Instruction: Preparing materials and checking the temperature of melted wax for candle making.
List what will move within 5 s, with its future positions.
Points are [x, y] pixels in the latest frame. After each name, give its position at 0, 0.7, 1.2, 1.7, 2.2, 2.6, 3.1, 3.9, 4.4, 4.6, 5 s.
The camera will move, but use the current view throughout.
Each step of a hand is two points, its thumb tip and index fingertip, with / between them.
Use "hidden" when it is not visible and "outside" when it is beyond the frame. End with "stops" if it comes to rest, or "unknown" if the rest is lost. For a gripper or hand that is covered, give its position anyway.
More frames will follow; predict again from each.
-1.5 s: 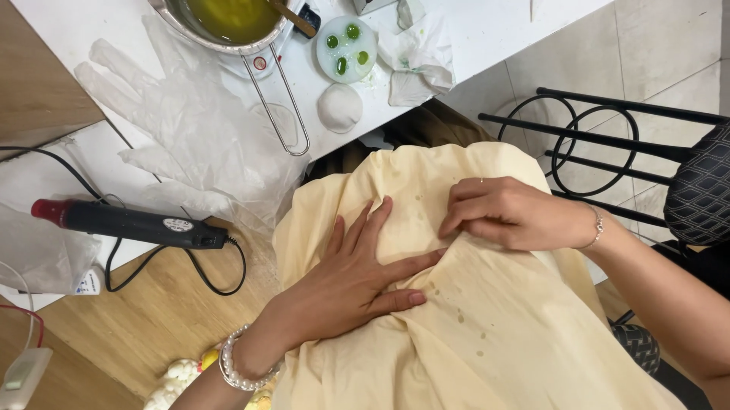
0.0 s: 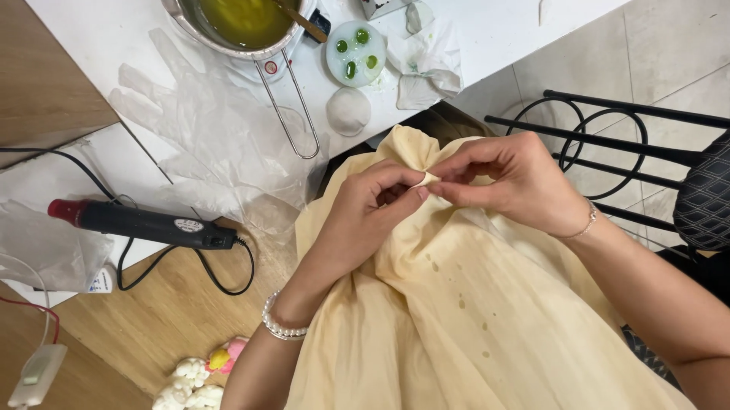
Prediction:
left hand: [426, 192]/[429, 189] [428, 198]/[432, 194] [429, 207]/[432, 203] [429, 210]/[434, 206] [416, 201]/[425, 163] [405, 222]/[410, 176] [471, 184]/[445, 158] [535, 152]/[500, 144] [506, 108]/[493, 162] [538, 142]/[463, 196] [535, 130]/[535, 134]
right hand: [440, 186]/[432, 179] [445, 189]/[437, 181] [445, 193]/[437, 190] [450, 190]/[440, 189] [494, 145]/[482, 122] [466, 135]/[448, 141] [466, 153]/[458, 147] [520, 130]/[514, 116] [635, 21]/[610, 26] [595, 95]/[585, 109] [596, 94]/[568, 101]

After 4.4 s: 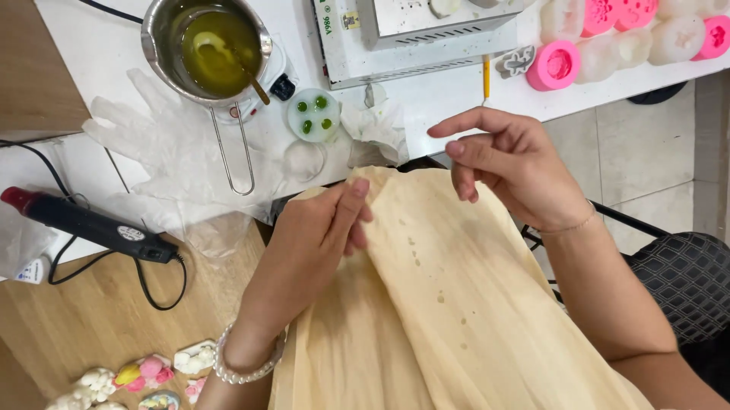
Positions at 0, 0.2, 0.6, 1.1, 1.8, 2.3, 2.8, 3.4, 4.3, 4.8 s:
left hand: [364, 186]/[363, 227] [415, 218]/[355, 252] [410, 208]/[421, 211] [397, 205]/[402, 192] [416, 218]/[408, 192] [422, 222]/[411, 197] [423, 226]/[411, 202] [426, 226]/[407, 198] [424, 224]/[405, 191] [395, 197]/[373, 135]
right hand: [454, 142]/[437, 142] [472, 188]/[460, 198] [459, 188]/[445, 189] [422, 212]/[417, 198] [438, 217]/[429, 209] [451, 212]/[442, 211] [448, 222]/[443, 215] [459, 215]/[449, 213] [451, 222]/[449, 214] [508, 162]/[501, 150]

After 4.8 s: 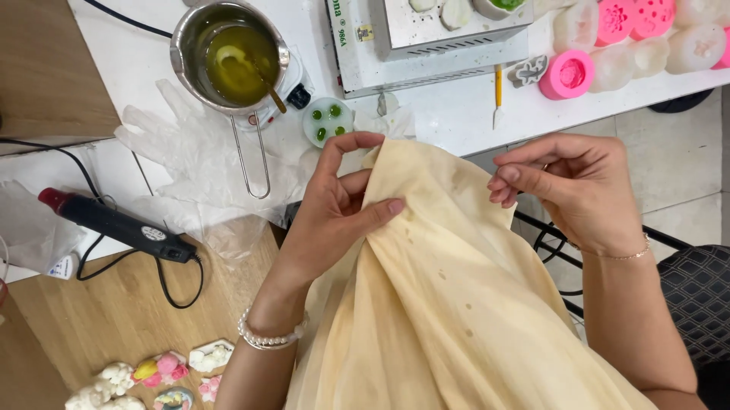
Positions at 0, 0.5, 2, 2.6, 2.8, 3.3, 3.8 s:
wooden stirring spoon: [270, 90] [270, 90] [270, 90] [270, 90] [270, 90] [263, 87] [251, 98]
left hand: [398, 201]/[379, 142] [384, 228]/[362, 158] [422, 209]/[407, 198] [333, 242]/[323, 239] [295, 224]/[292, 226] [165, 185]/[169, 190] [241, 174]/[236, 155]
right hand: [511, 169]/[504, 157] [480, 173]/[475, 170] [439, 195]/[437, 183] [355, 221]/[351, 216] [315, 207]/[315, 209] [261, 110]/[289, 128] [256, 108]/[277, 118]

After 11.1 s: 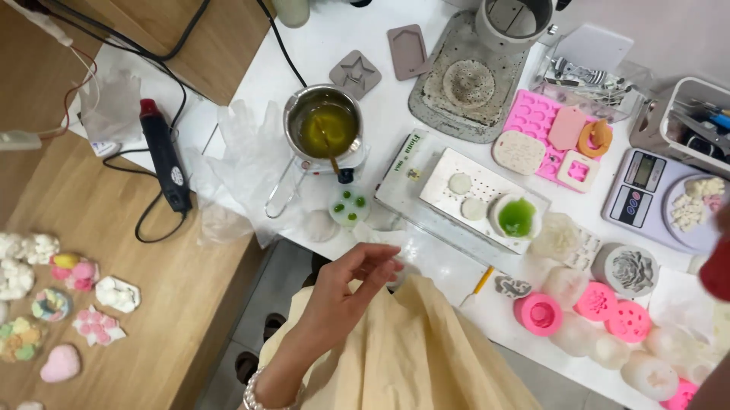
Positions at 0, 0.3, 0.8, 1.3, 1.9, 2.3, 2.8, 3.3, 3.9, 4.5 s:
red probe thermometer: hidden [351, 260] [294, 307] [403, 207] [378, 130] [376, 127] [373, 132] [363, 132] [363, 134] [365, 141]
red thermometer probe cover: hidden [208, 205] [141, 188] [102, 161] [105, 175] [106, 171] [107, 173] [104, 177] [102, 181] [162, 188]
left hand: [391, 267]/[396, 251] [286, 232]/[298, 190] [217, 196]/[232, 200] [119, 165]/[133, 164] [118, 179]/[130, 180] [122, 176]/[133, 176] [123, 178]/[133, 177] [122, 181]/[133, 179] [122, 184]/[134, 182] [213, 201]/[216, 195]

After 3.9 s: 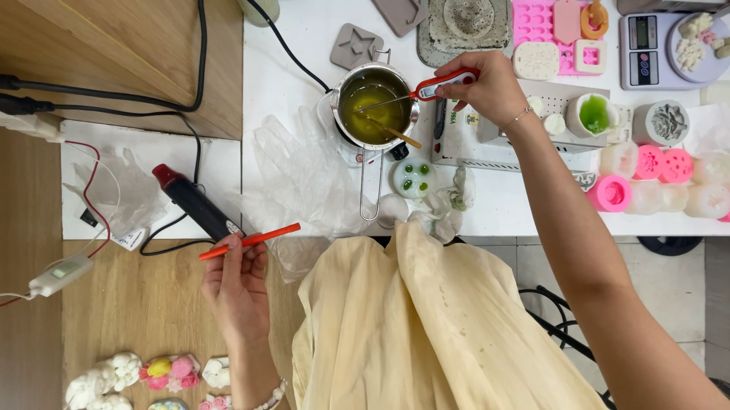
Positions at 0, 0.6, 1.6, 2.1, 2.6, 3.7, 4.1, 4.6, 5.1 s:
steel melting pot with wire handle: [375, 106] [375, 106] [375, 106] [370, 103] [370, 104] [375, 90] stops
red probe thermometer: [437, 87] [436, 94] [429, 100] [433, 96] [438, 103] [471, 116] [477, 137] [478, 176] [462, 207]
red thermometer probe cover: [250, 241] [309, 220] [366, 188] [375, 193] stops
crumpled white tissue with green stains: [443, 208] [443, 208] [443, 208] [443, 208] [443, 208] [447, 189] [358, 111] [375, 120] [406, 110]
left hand: [230, 244]/[237, 237] [314, 221]/[312, 214] [357, 202]/[357, 194] [399, 174]/[409, 186] [373, 181]/[376, 186] [451, 180]/[422, 149] [346, 108]/[304, 90] [365, 128]/[361, 122] [391, 130]/[386, 118]
right hand: [438, 89]/[437, 75] [442, 100]/[444, 82] [437, 109]/[440, 92] [443, 107]/[447, 95] [448, 114]/[453, 103] [478, 131]/[486, 118] [490, 147]/[492, 131] [486, 191]/[491, 175] [467, 225]/[480, 203]

